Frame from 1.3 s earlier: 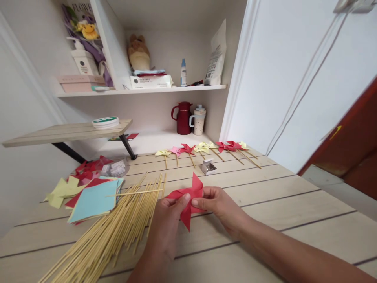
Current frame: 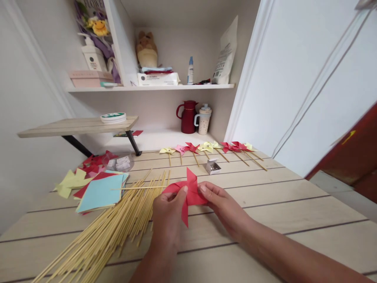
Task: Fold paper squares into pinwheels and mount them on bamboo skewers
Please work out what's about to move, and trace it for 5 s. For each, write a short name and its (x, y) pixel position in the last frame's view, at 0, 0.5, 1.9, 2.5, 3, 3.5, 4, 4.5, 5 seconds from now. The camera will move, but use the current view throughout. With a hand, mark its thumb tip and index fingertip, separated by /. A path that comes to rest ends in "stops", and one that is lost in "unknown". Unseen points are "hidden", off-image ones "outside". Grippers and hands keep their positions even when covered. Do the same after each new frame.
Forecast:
red paper pinwheel: (188, 193) (192, 192) (202, 198) (208, 202) (208, 205) (192, 191) (130, 166) (153, 156) (169, 168)
left hand: (189, 188)/(190, 193) (193, 188)/(195, 195) (192, 188)/(181, 174) (209, 207)/(205, 202) (207, 206)/(206, 210) (189, 191)/(186, 194) (130, 170)/(126, 169) (153, 158)/(149, 159) (167, 170)/(166, 168)
right hand: (201, 187)/(200, 197) (196, 195)/(200, 204) (204, 197)/(210, 202) (215, 205)/(219, 208) (214, 207)/(219, 212) (226, 164)/(219, 166) (193, 198)/(190, 204) (195, 196)/(189, 199) (218, 168)/(212, 169)

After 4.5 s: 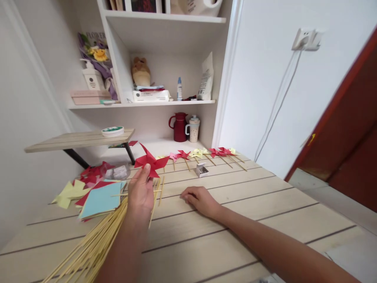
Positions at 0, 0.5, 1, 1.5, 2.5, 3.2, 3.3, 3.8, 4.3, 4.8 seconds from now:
red paper pinwheel: (151, 163) (164, 173) (169, 178) (172, 177) stops
left hand: (151, 164)/(148, 165) (163, 175)/(162, 173) (169, 181)/(168, 180) (174, 179)/(172, 180) stops
right hand: (187, 197)/(182, 200) (206, 172)/(201, 173) (206, 169)/(205, 173) (205, 172)/(203, 174) (204, 169)/(201, 171) (191, 194)/(188, 196) (192, 194)/(188, 192) (192, 196)/(190, 198) (194, 202)/(195, 202) (193, 197)/(192, 199)

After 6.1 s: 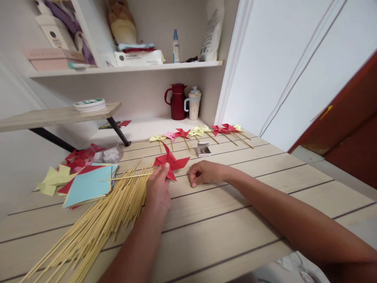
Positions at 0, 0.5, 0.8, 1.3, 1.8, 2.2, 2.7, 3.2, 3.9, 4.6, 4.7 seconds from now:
red paper pinwheel: (171, 162) (173, 162) (174, 162) (174, 162) (176, 162) (176, 163) (176, 162) (179, 163) (185, 163) (186, 167) (187, 165)
left hand: (169, 164)/(169, 164) (172, 165)/(171, 162) (174, 164)/(173, 163) (174, 164)/(173, 163) (176, 164)/(173, 163) (177, 164)/(174, 164) (176, 163)/(173, 164) (177, 165)/(177, 168) (183, 166)/(185, 168) (185, 165)/(180, 161) (184, 162)/(182, 158)
right hand: (193, 188)/(194, 187) (190, 181)/(188, 174) (190, 177)/(191, 177) (195, 178)/(192, 174) (190, 175)/(191, 178) (195, 186)/(196, 186) (191, 174)/(194, 176) (194, 159)/(193, 163) (186, 167)/(184, 166) (187, 168)/(188, 170) (187, 166)/(189, 168)

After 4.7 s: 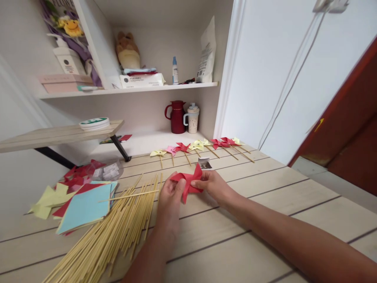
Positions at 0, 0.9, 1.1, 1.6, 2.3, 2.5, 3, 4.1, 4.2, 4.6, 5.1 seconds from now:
red paper pinwheel: (190, 182) (190, 181) (190, 181) (184, 181) (184, 182) (177, 179) (179, 180) (185, 182) (186, 182) (189, 181) (191, 178)
left hand: (187, 179)/(184, 175) (190, 186)/(188, 188) (189, 185)/(187, 190) (184, 183)/(181, 187) (182, 183)/(179, 187) (176, 180)/(175, 184) (180, 182)/(178, 185) (186, 183)/(184, 189) (188, 183)/(185, 189) (191, 185)/(189, 188) (192, 186)/(185, 183)
right hand: (190, 184)/(192, 185) (190, 184)/(189, 185) (190, 184)/(189, 185) (192, 177)/(192, 178) (205, 183)/(205, 185) (195, 180)/(194, 177) (190, 181)/(191, 184) (192, 183)/(194, 186) (191, 183)/(195, 187) (191, 181)/(196, 187) (193, 180)/(200, 184)

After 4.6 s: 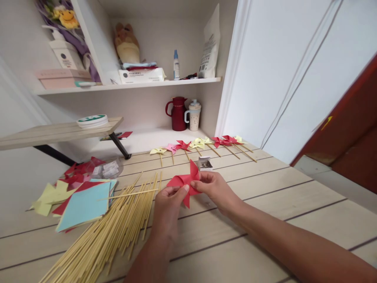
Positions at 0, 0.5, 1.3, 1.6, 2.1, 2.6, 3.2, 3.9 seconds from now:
red paper pinwheel: (188, 182) (190, 179) (192, 177) (193, 184) (190, 181) (189, 183) (184, 182) (178, 178)
left hand: (190, 186)/(188, 188) (191, 187)/(184, 184) (186, 185)/(170, 173) (192, 193)/(180, 174) (190, 188)/(185, 185) (192, 188)/(186, 190) (183, 184)/(181, 189) (176, 183)/(173, 187)
right hand: (190, 183)/(196, 188) (193, 181)/(199, 185) (196, 178)/(200, 183) (197, 184)/(199, 188) (193, 183)/(198, 188) (192, 185)/(197, 190) (199, 175)/(195, 166) (212, 191)/(211, 192)

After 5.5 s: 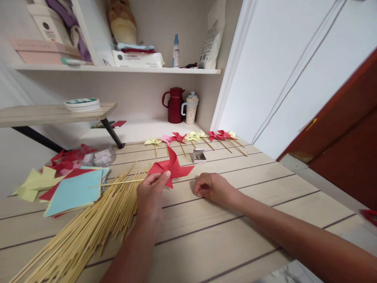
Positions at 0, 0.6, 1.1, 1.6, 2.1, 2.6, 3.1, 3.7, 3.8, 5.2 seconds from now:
red paper pinwheel: (171, 168) (167, 167) (174, 166) (175, 167) (176, 168) (177, 167) (178, 167) (181, 170) (181, 170) (192, 186)
left hand: (171, 171)/(166, 175) (168, 169)/(164, 174) (173, 173)/(174, 176) (174, 173)/(175, 177) (176, 173)/(177, 175) (175, 172)/(176, 172) (175, 174)/(174, 171) (176, 177)/(178, 174) (175, 177)/(177, 174) (177, 183)/(187, 181)
right hand: (201, 193)/(196, 197) (181, 170)/(183, 171) (176, 176)/(178, 179) (180, 173)/(182, 176) (182, 173)/(184, 176) (181, 174)/(183, 175) (180, 173)/(188, 148) (182, 173)/(181, 172) (182, 173)/(182, 172) (198, 178)/(190, 179)

